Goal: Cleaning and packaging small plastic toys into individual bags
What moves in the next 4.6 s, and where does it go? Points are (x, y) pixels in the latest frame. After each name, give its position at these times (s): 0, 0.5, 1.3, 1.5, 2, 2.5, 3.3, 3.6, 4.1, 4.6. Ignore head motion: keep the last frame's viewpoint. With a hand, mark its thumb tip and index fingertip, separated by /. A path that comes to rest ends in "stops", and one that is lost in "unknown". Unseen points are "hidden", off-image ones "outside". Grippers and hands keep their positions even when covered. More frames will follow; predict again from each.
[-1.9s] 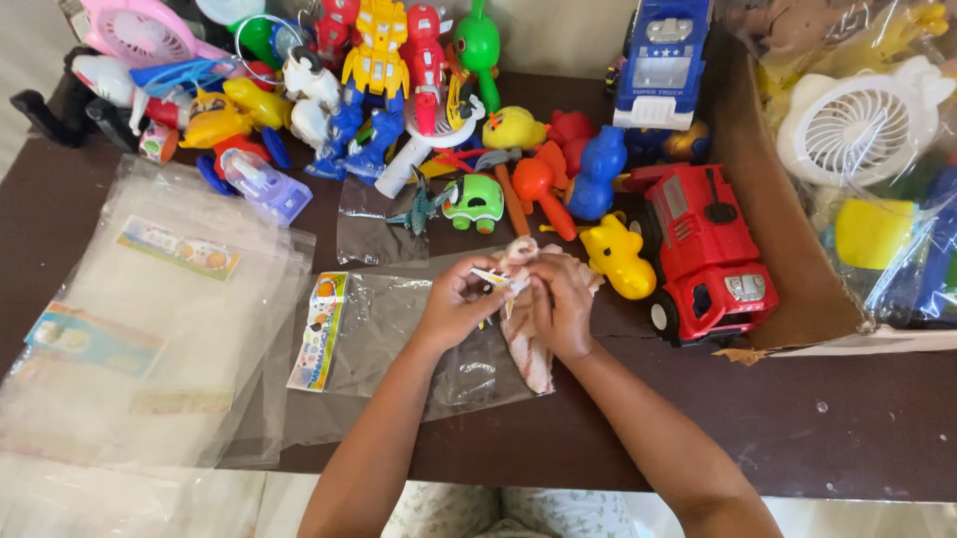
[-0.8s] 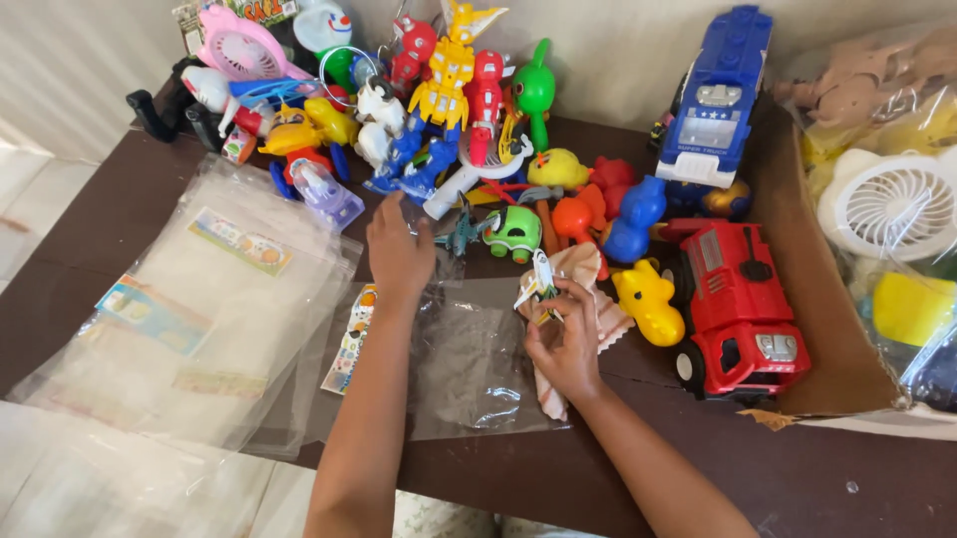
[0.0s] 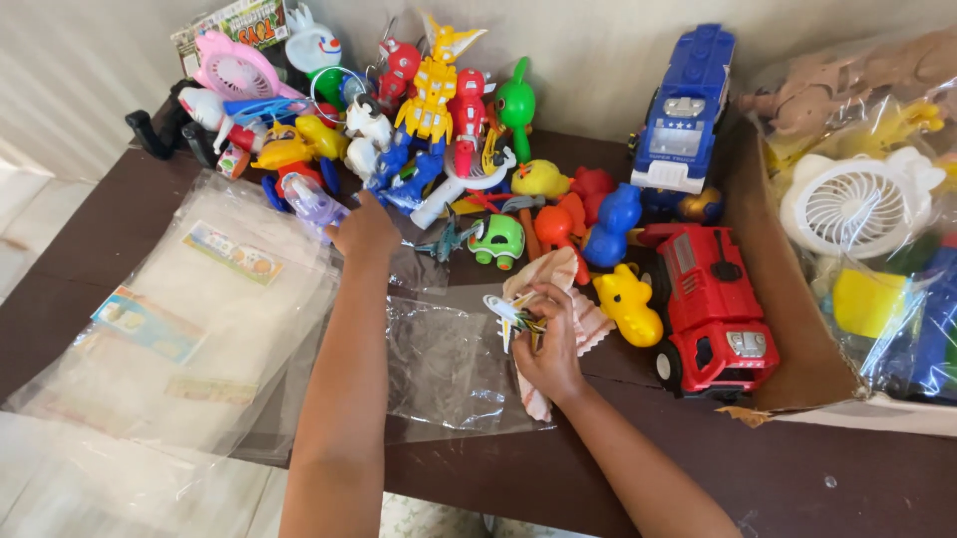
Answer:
white toy airplane: (510, 314) (504, 294) (540, 265) (533, 278) (584, 249) (552, 272) (553, 280) (543, 277) (547, 284) (554, 284)
small clear plastic bag: (410, 257) (444, 198) (508, 254) (521, 254) (525, 231) (508, 260) (524, 270) (522, 269) (525, 274) (530, 274)
left hand: (379, 225)/(363, 198) (439, 187)/(431, 185) (496, 249)/(502, 243) (508, 260)/(512, 251) (481, 229)/(485, 193) (508, 239)/(520, 228) (517, 233)/(536, 240) (520, 233)/(537, 238) (522, 234)/(534, 234) (524, 241)/(544, 235)
right hand: (524, 331)/(531, 310) (516, 309)/(517, 301) (564, 268)/(566, 261) (553, 282)/(557, 271) (617, 253)/(621, 250) (570, 269)/(590, 255) (564, 267)/(589, 274) (542, 286)/(565, 275) (563, 278)/(575, 275) (579, 270)/(583, 262)

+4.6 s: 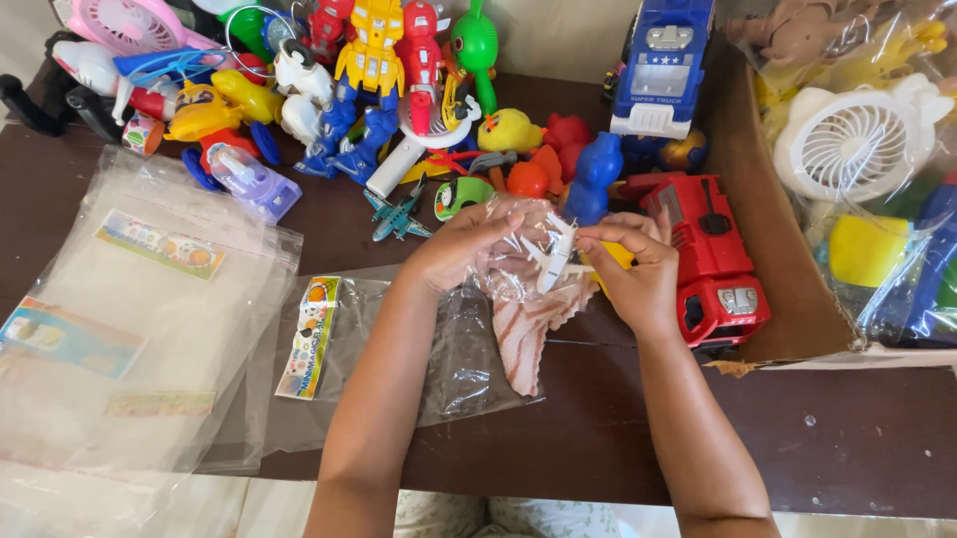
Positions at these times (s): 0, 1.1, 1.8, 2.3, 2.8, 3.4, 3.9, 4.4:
white toy airplane: (555, 259) (563, 230) (566, 213) (559, 204) (560, 200) (552, 209) (556, 203) (543, 213)
small clear plastic bag: (526, 250) (555, 197) (568, 173) (560, 176) (550, 197) (534, 203) (544, 199) (535, 210)
left hand: (521, 215)/(538, 203) (556, 255)/(557, 220) (544, 236)/(551, 221) (543, 245)/(550, 230) (562, 279)/(574, 267) (538, 228)/(526, 181) (547, 248)/(538, 190) (545, 229)/(535, 179)
right hand: (580, 240)/(584, 231) (596, 232)/(605, 220) (605, 225)/(623, 207) (586, 236)/(581, 238) (586, 233)/(580, 234) (566, 247)/(561, 242) (577, 240)/(573, 235) (562, 253)/(556, 245)

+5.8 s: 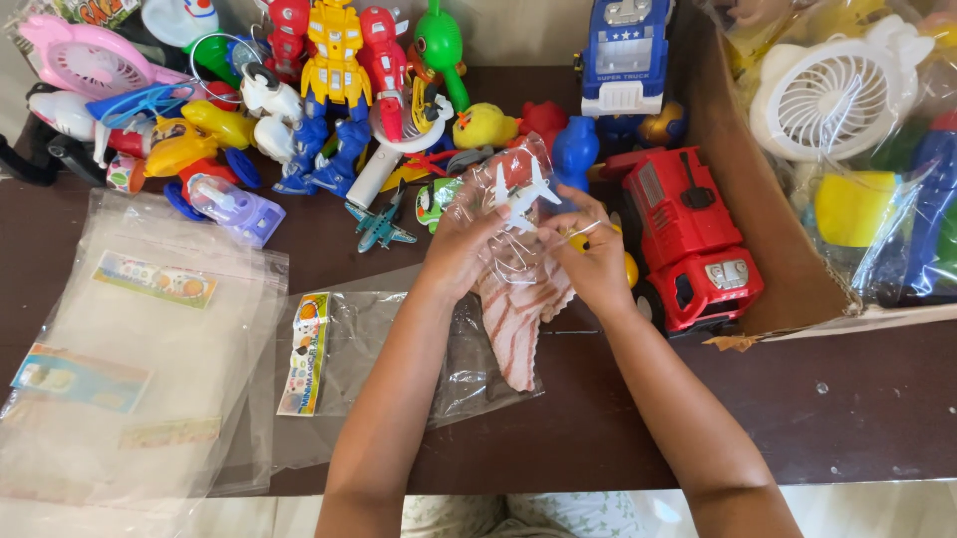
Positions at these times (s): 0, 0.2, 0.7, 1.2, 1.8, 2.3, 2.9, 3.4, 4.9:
white toy airplane: (522, 199) (524, 202) (525, 200) (508, 203) (517, 221) (534, 237) (545, 246) (524, 237) (798, 205)
small clear plastic bag: (511, 199) (517, 199) (520, 193) (511, 199) (523, 227) (540, 222) (554, 227) (527, 234) (817, 209)
left hand: (509, 212)/(495, 172) (523, 221)/(510, 183) (531, 234)/(527, 199) (498, 246)/(516, 249) (471, 186)/(500, 192) (502, 223)/(503, 217) (505, 213)/(510, 231) (486, 225)/(486, 241) (424, 194)/(432, 181)
right hand: (539, 235)/(544, 228) (542, 232)/(545, 230) (552, 227)/(550, 225) (586, 222)/(603, 169) (561, 220)/(566, 213) (586, 212)/(581, 210) (601, 207)/(627, 214) (585, 233)/(559, 233) (825, 238)/(867, 230)

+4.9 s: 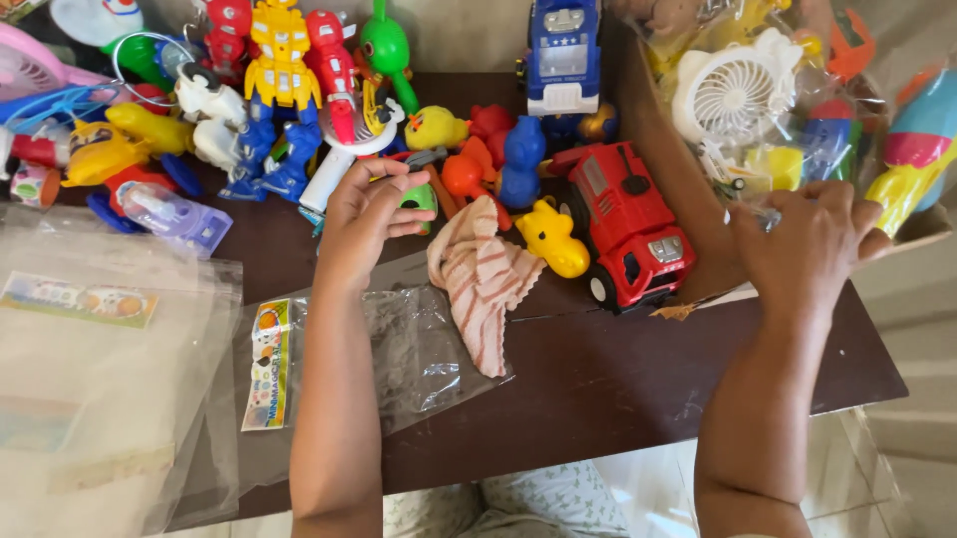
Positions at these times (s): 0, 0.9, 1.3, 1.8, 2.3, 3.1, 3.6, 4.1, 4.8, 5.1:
pink striped cloth: (481, 278) (511, 296) (530, 271) (526, 283) (526, 306) (490, 273) (480, 292) stops
green toy car: (417, 202) (417, 202) (417, 202) (404, 216) (422, 211) (414, 274) (410, 259) (426, 251) (405, 261) (419, 277)
left hand: (398, 184)/(403, 172) (481, 282)/(488, 253) (409, 218)/(408, 205) (406, 216)/(391, 183) (429, 230)/(405, 183) (399, 266)/(379, 235) (424, 267)/(391, 238) (437, 296)/(404, 233) (414, 281)/(386, 233) (426, 278)/(406, 249)
right hand: (738, 212)/(767, 204) (513, 272)/(508, 249) (572, 256)/(555, 233) (530, 255)/(529, 223) (450, 297)/(451, 261) (458, 278)/(480, 220) (446, 306)/(438, 261) (450, 300)/(447, 254) (451, 296)/(457, 252) (449, 298)/(448, 254)

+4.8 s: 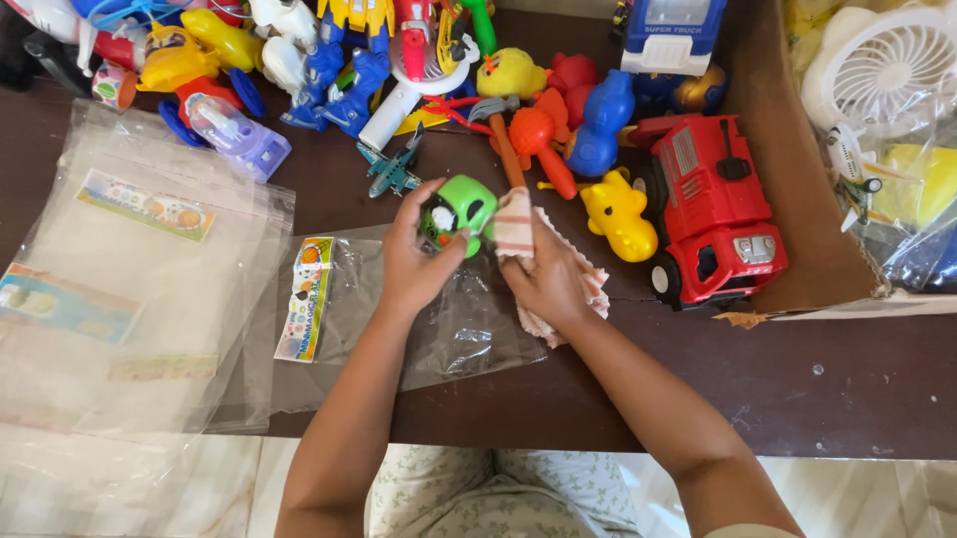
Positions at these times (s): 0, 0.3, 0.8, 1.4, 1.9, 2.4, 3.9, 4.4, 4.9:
green toy car: (459, 214) (472, 234) (473, 240) (467, 242) (463, 245) (461, 244) (446, 240) (457, 237) (454, 231)
left hand: (466, 238)/(443, 180) (479, 237)/(462, 200) (483, 250)/(472, 198) (466, 236)/(468, 200) (484, 263)/(485, 220) (479, 258)/(482, 216) (414, 220)/(445, 193) (479, 244)/(451, 210) (440, 226)/(440, 193)
right hand: (502, 258)/(516, 212) (500, 262)/(507, 214) (504, 265)/(509, 219) (497, 267)/(504, 221) (499, 266)/(503, 224) (502, 269)/(505, 230) (498, 270)/(506, 218) (501, 274)/(504, 228) (497, 277)/(501, 236)

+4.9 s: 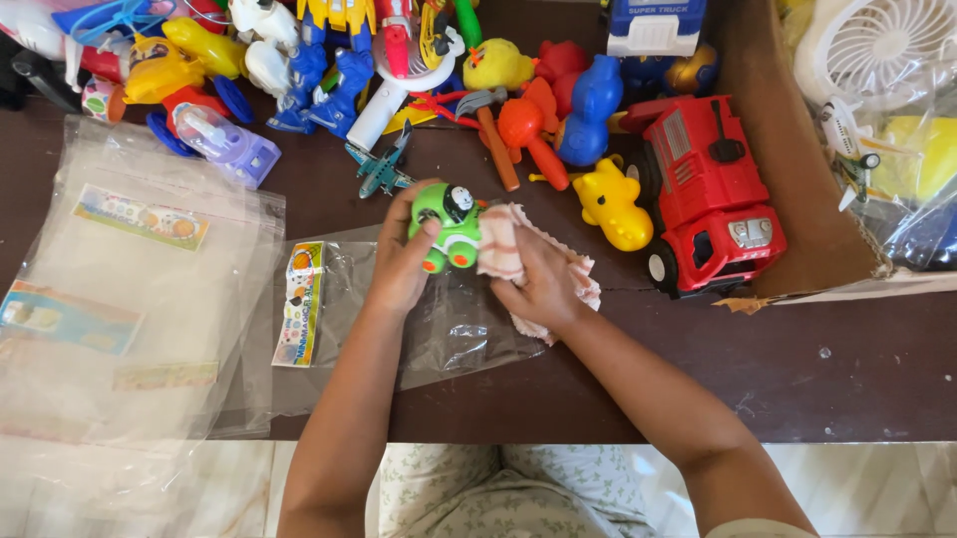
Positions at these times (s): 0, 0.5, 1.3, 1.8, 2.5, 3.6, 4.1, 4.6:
green toy car: (447, 226) (425, 231) (449, 223) (453, 223) (462, 214) (444, 220) (446, 223) (453, 243)
left hand: (433, 222)/(432, 187) (393, 209)/(416, 191) (456, 236)/(442, 188) (482, 248)/(447, 176) (479, 250)/(451, 181) (441, 230)/(432, 185) (403, 203)/(427, 196) (426, 218)/(435, 200)

